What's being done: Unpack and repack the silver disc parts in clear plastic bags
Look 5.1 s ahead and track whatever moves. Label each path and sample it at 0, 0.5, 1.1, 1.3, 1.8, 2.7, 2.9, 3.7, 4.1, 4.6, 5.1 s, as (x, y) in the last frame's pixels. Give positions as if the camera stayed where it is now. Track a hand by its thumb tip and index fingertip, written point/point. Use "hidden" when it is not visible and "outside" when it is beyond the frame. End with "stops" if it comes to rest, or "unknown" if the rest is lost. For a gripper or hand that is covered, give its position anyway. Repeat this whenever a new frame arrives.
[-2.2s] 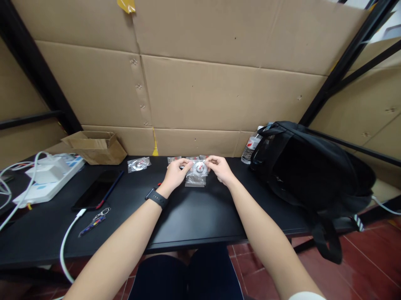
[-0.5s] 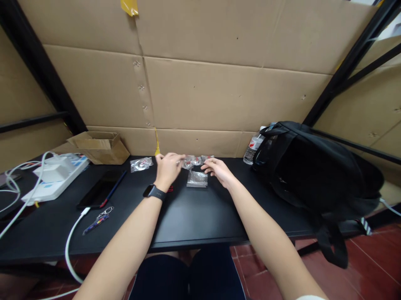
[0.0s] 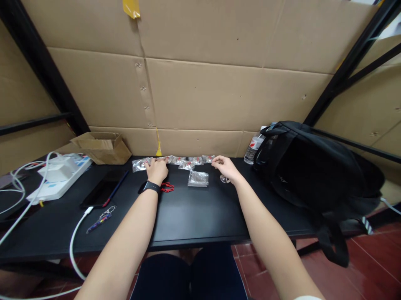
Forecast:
silver disc: hidden (224, 176) (219, 168) (209, 165) (201, 166) (197, 168) (197, 171) (199, 177) stops
silver disc: hidden hidden hidden hidden hidden hidden hidden (223, 176) (225, 177) (207, 167) (202, 166)
small red piece: hidden (168, 182) (179, 170) (191, 167) (195, 168) (197, 166) (198, 168) (201, 175) stops
small red piece: hidden hidden hidden hidden hidden hidden hidden (171, 185) (182, 174) (194, 168) (195, 167)
left hand: (167, 166)/(170, 161) (168, 180)/(170, 178) (180, 172)/(178, 172) (191, 168)/(191, 166) (195, 167)/(196, 167) (195, 166)/(196, 168) (195, 167)/(197, 164) (169, 187)/(170, 185) (181, 175)/(179, 175) (194, 169)/(195, 168) (195, 166)/(196, 167)
right hand: (213, 164)/(212, 164) (224, 182)/(219, 174) (217, 176)/(213, 167) (205, 173)/(204, 161) (197, 173)/(198, 161) (199, 167)/(199, 169) (200, 169)/(199, 170) (219, 182)/(218, 173) (225, 183)/(222, 175) (203, 172)/(204, 162) (197, 173)/(200, 161)

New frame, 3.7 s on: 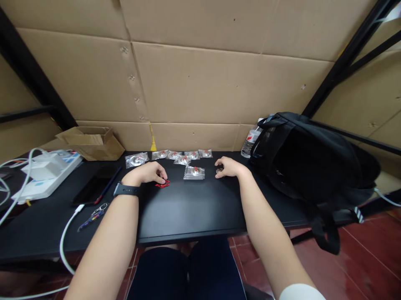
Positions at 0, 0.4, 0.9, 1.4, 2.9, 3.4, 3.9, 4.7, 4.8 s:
silver disc: (219, 170) (221, 171) (202, 161) (197, 160) (193, 162) (192, 163) (185, 167) (171, 172) (172, 172)
small red piece: (167, 181) (178, 170) (190, 162) (190, 162) (191, 161) (189, 162) (188, 163) (169, 170) (170, 169)
left hand: (164, 183)/(165, 181) (176, 170)/(174, 171) (190, 164)/(190, 163) (190, 161)/(191, 162) (191, 161)/(191, 162) (192, 161)/(194, 159) (188, 165)/(187, 166) (165, 174)/(164, 171) (166, 174)/(167, 169)
right hand: (216, 177)/(215, 167) (221, 177)/(218, 169) (199, 167)/(199, 156) (192, 168)/(195, 156) (195, 161)/(194, 162) (193, 164)/(195, 165) (203, 164)/(202, 161) (219, 177)/(217, 168) (218, 176)/(215, 168)

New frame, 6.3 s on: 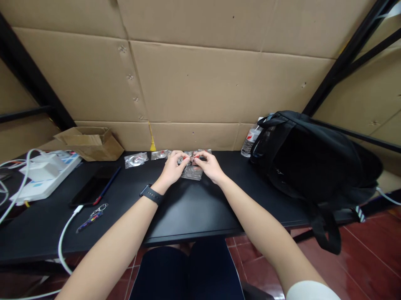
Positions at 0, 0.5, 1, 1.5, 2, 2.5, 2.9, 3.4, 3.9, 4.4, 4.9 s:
silver disc: (195, 160) (194, 160) (201, 162) (211, 164) (211, 173) (206, 170) (202, 166) (198, 172) stops
silver disc: (188, 161) (192, 161) (200, 164) (210, 165) (210, 175) (205, 172) (201, 168) (198, 173) stops
small red piece: (196, 157) (198, 159) (200, 161) (213, 163) (211, 173) (206, 169) hidden hidden hidden hidden hidden
small clear plastic bag: (192, 172) (192, 172) (199, 177) (201, 173) (201, 174) (199, 174) (200, 175) (198, 174) (195, 167) (196, 170) (196, 171)
left hand: (188, 158)/(188, 159) (188, 164)/(189, 167) (191, 185)/(193, 184) (196, 190)/(205, 185) (197, 191)/(207, 185) (196, 192)/(207, 185) (193, 186)/(202, 187) (196, 176)/(195, 176) (188, 170)/(188, 162) (191, 176)/(194, 171) (193, 177)/(196, 169)
right hand: (194, 159)/(196, 159) (196, 158)/(195, 152) (198, 170)/(195, 159) (208, 174)/(204, 163) (211, 185)/(211, 177) (208, 178)/(205, 171) (199, 174)/(200, 166) (205, 174)/(204, 173) (205, 170)/(202, 162) (202, 174)/(197, 169) (200, 172)/(195, 169)

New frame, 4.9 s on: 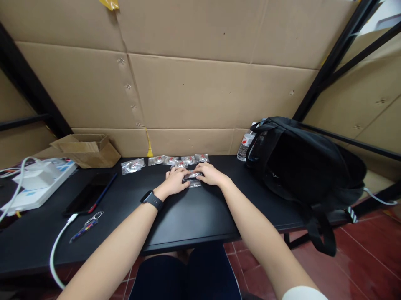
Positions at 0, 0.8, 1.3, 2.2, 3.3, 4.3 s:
silver disc: (193, 176) (203, 163) (197, 165) stops
silver disc: (192, 177) (202, 164) (196, 166) stops
silver disc: hidden hidden (212, 174) (209, 164) (192, 166) (190, 171)
small red piece: hidden hidden (161, 190) (183, 171) (186, 167) (189, 170)
small clear plastic bag: (193, 176) (202, 164) (197, 165) stops
left hand: (190, 182)/(193, 174) (190, 188)/(193, 184) (175, 174)/(176, 174) (183, 171)/(181, 173) (185, 168)/(186, 168) (190, 175)/(190, 173)
right hand: (197, 176)/(192, 173) (199, 168)/(201, 161) (209, 179)/(210, 168) (205, 173)/(201, 159) (187, 174)/(189, 167) (190, 169)/(191, 171)

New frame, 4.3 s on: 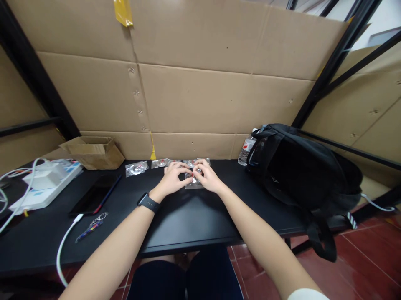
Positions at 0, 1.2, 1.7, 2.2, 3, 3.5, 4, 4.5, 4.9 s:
silver disc: (192, 174) (176, 179) (176, 179) (176, 179) hidden hidden hidden hidden (176, 179)
silver disc: hidden (213, 180) (213, 181) (212, 182) (195, 171) (192, 171) (190, 172) (195, 174) (212, 179)
small red piece: (191, 173) (175, 177) hidden hidden hidden hidden hidden hidden hidden
small red piece: hidden hidden (182, 173) (185, 173) (188, 170) (187, 170) (189, 173) (197, 172) (214, 175)
left hand: (193, 179)/(193, 177) (170, 181)/(168, 183) (181, 175)/(180, 174) (184, 173)/(183, 174) (188, 171)/(189, 171) (188, 171)/(189, 171) (187, 167)/(190, 166) (183, 172)/(186, 169) (174, 179)/(177, 182)
right hand: (193, 172)/(193, 174) (214, 186)/(211, 178) (215, 188)/(211, 179) (214, 187)/(207, 179) (190, 179)/(192, 166) (191, 178)/(193, 168) (191, 174)/(193, 175) (200, 171)/(200, 173) (216, 176)/(213, 173)

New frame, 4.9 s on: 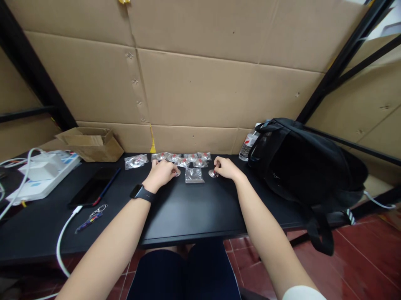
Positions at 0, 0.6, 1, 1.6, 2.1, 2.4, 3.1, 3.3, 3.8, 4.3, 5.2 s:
silver disc: (177, 172) (178, 173) (188, 167) (192, 166) (194, 164) (195, 163) (205, 165) (207, 170) (214, 180) (211, 178) (204, 170)
silver disc: (213, 173) (213, 173) (198, 169) (199, 166) (196, 164) (196, 163) (206, 165) (208, 170) (215, 180) (212, 178) (205, 171)
small red piece: (215, 169) (215, 170) (200, 167) hidden hidden hidden hidden (207, 170) (214, 179) (212, 177) (203, 169)
small clear plastic bag: (194, 175) (194, 175) (194, 175) (194, 175) (194, 175) (194, 175) (197, 179) (199, 179) stops
left hand: (175, 173)/(178, 176) (175, 168)/(174, 174) (188, 164)/(187, 166) (191, 164)/(191, 164) (190, 162)/(191, 162) (190, 162)/(191, 161) (182, 180)/(197, 183) (181, 183)/(198, 188) (202, 197)/(209, 190) (202, 201)/(210, 191) (198, 200)/(207, 193)
right hand: (217, 171)/(214, 168) (216, 173)/(216, 174) (200, 167)/(199, 168) (195, 166)/(194, 159) (196, 164)/(196, 156) (196, 163)/(195, 155) (201, 170)/(199, 161) (203, 180)/(199, 170) (214, 193)/(216, 186) (210, 190)/(211, 183) (202, 177)/(202, 170)

